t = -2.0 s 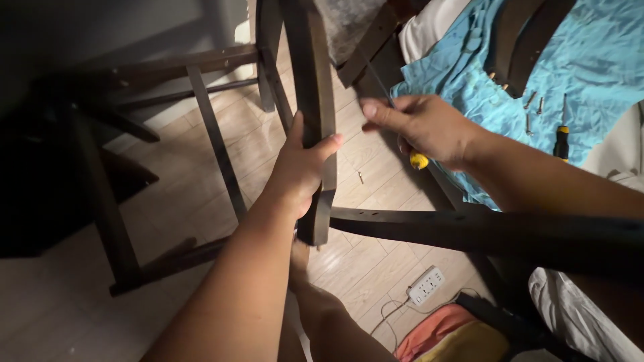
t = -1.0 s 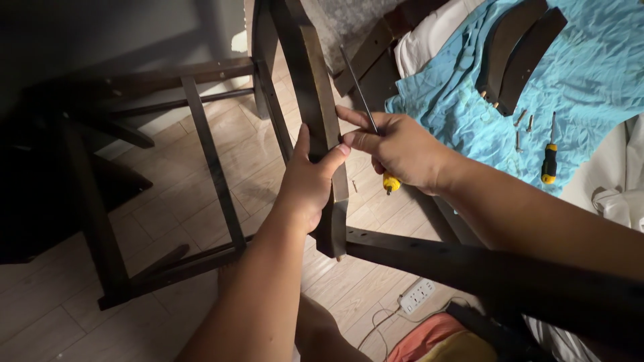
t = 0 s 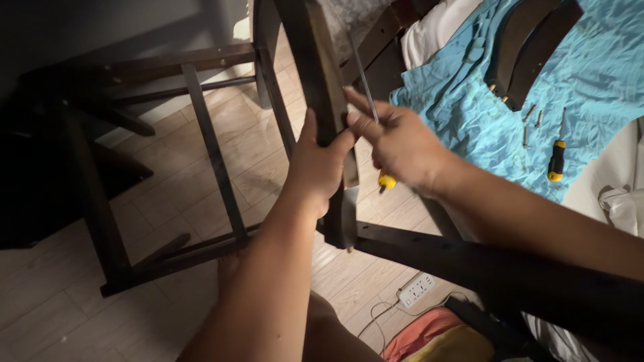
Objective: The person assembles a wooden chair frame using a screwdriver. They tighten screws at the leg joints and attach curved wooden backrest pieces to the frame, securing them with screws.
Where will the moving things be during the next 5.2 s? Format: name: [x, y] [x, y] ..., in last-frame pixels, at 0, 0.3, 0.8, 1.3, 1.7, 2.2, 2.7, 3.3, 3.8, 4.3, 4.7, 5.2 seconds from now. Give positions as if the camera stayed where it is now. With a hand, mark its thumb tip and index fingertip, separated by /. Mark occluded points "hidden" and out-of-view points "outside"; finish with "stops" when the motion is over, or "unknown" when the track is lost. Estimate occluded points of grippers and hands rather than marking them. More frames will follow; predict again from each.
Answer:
curved dark wooden backrest rail: [322, 93] [320, 91] [324, 89] [327, 84] [326, 87] [333, 92] [330, 93] [330, 94] [331, 101] [334, 105] [316, 99] [302, 111]
yellow and black T-handle screwdriver: [381, 146] [378, 157] [387, 178] [381, 175] [380, 175] [379, 179] [378, 174] [379, 178] [382, 173] [389, 180] [414, 192] [389, 285]
left hand: [351, 132]/[336, 113] [351, 124]/[333, 107] [353, 119]/[308, 109] [328, 115]/[326, 111] [344, 210]/[352, 213] [349, 212]/[352, 216] [350, 212]/[353, 219] [347, 216]/[353, 219] [308, 153]/[330, 159] [306, 138]/[341, 155] [325, 150]/[332, 166] [341, 229]/[329, 231]
right hand: [347, 121]/[345, 97] [344, 116]/[342, 104] [341, 202]/[337, 178] [343, 191]/[335, 160] [341, 177]/[336, 142] [342, 171]/[336, 149] [342, 163]/[334, 144] [341, 167]/[335, 142] [340, 170]/[337, 154] [373, 130]/[345, 155] [403, 164]/[392, 162] [405, 257]/[392, 250]

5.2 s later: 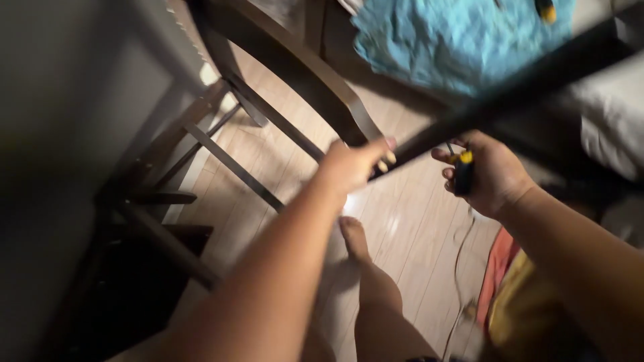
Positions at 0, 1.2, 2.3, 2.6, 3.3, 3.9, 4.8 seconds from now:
curved dark wooden backrest rail: [299, 72] hidden hidden hidden [263, 148] [279, 190] [276, 197]
yellow and black T-handle screwdriver: [461, 166] [377, 290] [339, 243] [339, 249] [353, 251] [360, 256] [362, 251]
right hand: [460, 133]/[445, 137] [377, 285]/[374, 274] [329, 239]/[341, 243] [330, 243]/[340, 246] [343, 244]/[355, 246] [347, 254]/[362, 252] [349, 248]/[364, 245]

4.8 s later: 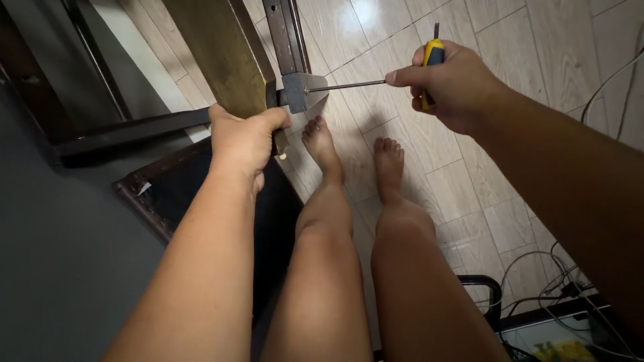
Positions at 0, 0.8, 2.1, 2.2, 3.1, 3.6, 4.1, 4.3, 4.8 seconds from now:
curved dark wooden backrest rail: [221, 50] [213, 51] [208, 49] [206, 47] [205, 45] [200, 46] [200, 35] [201, 32] [209, 25]
yellow and black T-handle screwdriver: [418, 75] [405, 53] [399, 27] [401, 32] [404, 32] [398, 34] [400, 27] [404, 38] [409, 58]
left hand: [285, 117]/[247, 104] [287, 116]/[245, 107] [285, 111]/[244, 110] [284, 111]/[242, 108] [287, 106]/[245, 102] [284, 107]/[243, 104] [287, 104]/[244, 102] stops
right hand: [393, 81]/[417, 65] [389, 47]/[396, 50] [424, 31]/[397, 5] [427, 42]/[404, 25] [430, 12]/[401, 7] [416, 39]/[398, 11] [420, 28]/[416, 7] [425, 44]/[414, 26] [422, 54]/[418, 30]

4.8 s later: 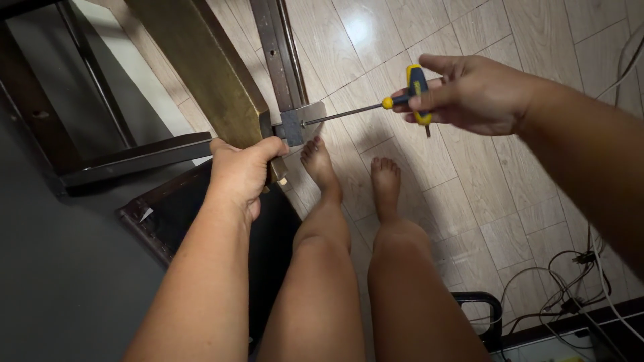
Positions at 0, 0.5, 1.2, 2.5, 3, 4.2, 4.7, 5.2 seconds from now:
curved dark wooden backrest rail: [206, 68] [208, 69] [208, 74] outside outside outside outside outside
yellow and black T-handle screwdriver: [399, 101] [401, 98] [402, 95] [458, 129] [507, 81] [495, 67] [477, 32] outside
left hand: [283, 144]/[243, 135] [285, 144]/[244, 135] [284, 144]/[245, 136] [256, 166]/[238, 133] [294, 139]/[262, 98] [413, 22]/[395, 42] outside outside
right hand: [411, 99]/[409, 73] [417, 84]/[409, 82] [425, 88]/[416, 55] [470, 128]/[485, 98] [524, 80]/[526, 61] [462, 48]/[462, 33] [439, 15]/outside outside

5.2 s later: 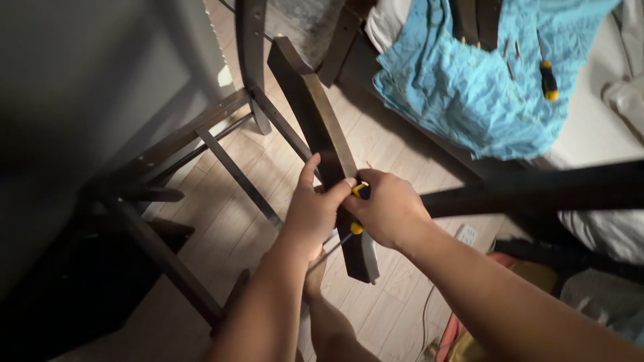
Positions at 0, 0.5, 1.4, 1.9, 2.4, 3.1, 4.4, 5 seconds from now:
curved dark wooden backrest rail: [322, 141] [319, 110] [340, 102] [340, 88] [348, 68] [349, 64] [350, 67] [352, 61]
yellow and black T-handle screwdriver: [358, 219] [360, 181] [373, 148] [372, 131] [382, 109] [379, 103] [384, 103] [390, 98]
dark wooden chair frame: [241, 181] [241, 181] [241, 181] [241, 181] [241, 181] [241, 181] [283, 172] [285, 167]
left hand: [349, 180]/[320, 157] [342, 111]/[298, 110] [366, 108]/[316, 97] [364, 87]/[316, 86] [369, 58]/[319, 71] [282, 51]/[250, 14] [268, 30]/outside [275, 15]/outside
right hand: [346, 201]/[357, 182] [354, 169]/[363, 151] [360, 129]/[365, 115] [358, 112]/[368, 98] [367, 86]/[375, 72] [362, 81]/[376, 63] [368, 83]/[381, 61] [375, 77]/[390, 58]

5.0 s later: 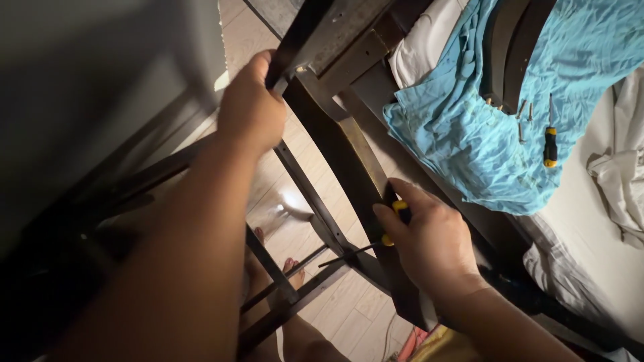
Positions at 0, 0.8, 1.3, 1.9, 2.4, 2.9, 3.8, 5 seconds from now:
curved dark wooden backrest rail: [355, 176] [352, 188] [352, 181] [352, 179] [348, 179] [350, 185] [340, 168] [368, 157]
yellow and black T-handle screwdriver: [390, 234] [385, 243] [385, 240] [381, 240] [378, 240] [381, 240] [371, 227] [394, 180]
dark wooden chair frame: [262, 253] [268, 261] [275, 285] [279, 290] [278, 289] [277, 291] [259, 253] [266, 241]
left hand: [271, 95]/[272, 57] [263, 92]/[252, 78] [300, 140]/[283, 110] [300, 144]/[281, 108] [302, 146]/[277, 107] [295, 118]/[279, 107] [260, 96]/[252, 44] [349, 148]/[352, 140]
right hand: [379, 210]/[396, 181] [372, 219]/[387, 193] [372, 216]/[389, 188] [368, 217]/[384, 187] [366, 216]/[382, 187] [367, 213]/[384, 183] [361, 202]/[376, 177] [383, 157]/[401, 145]

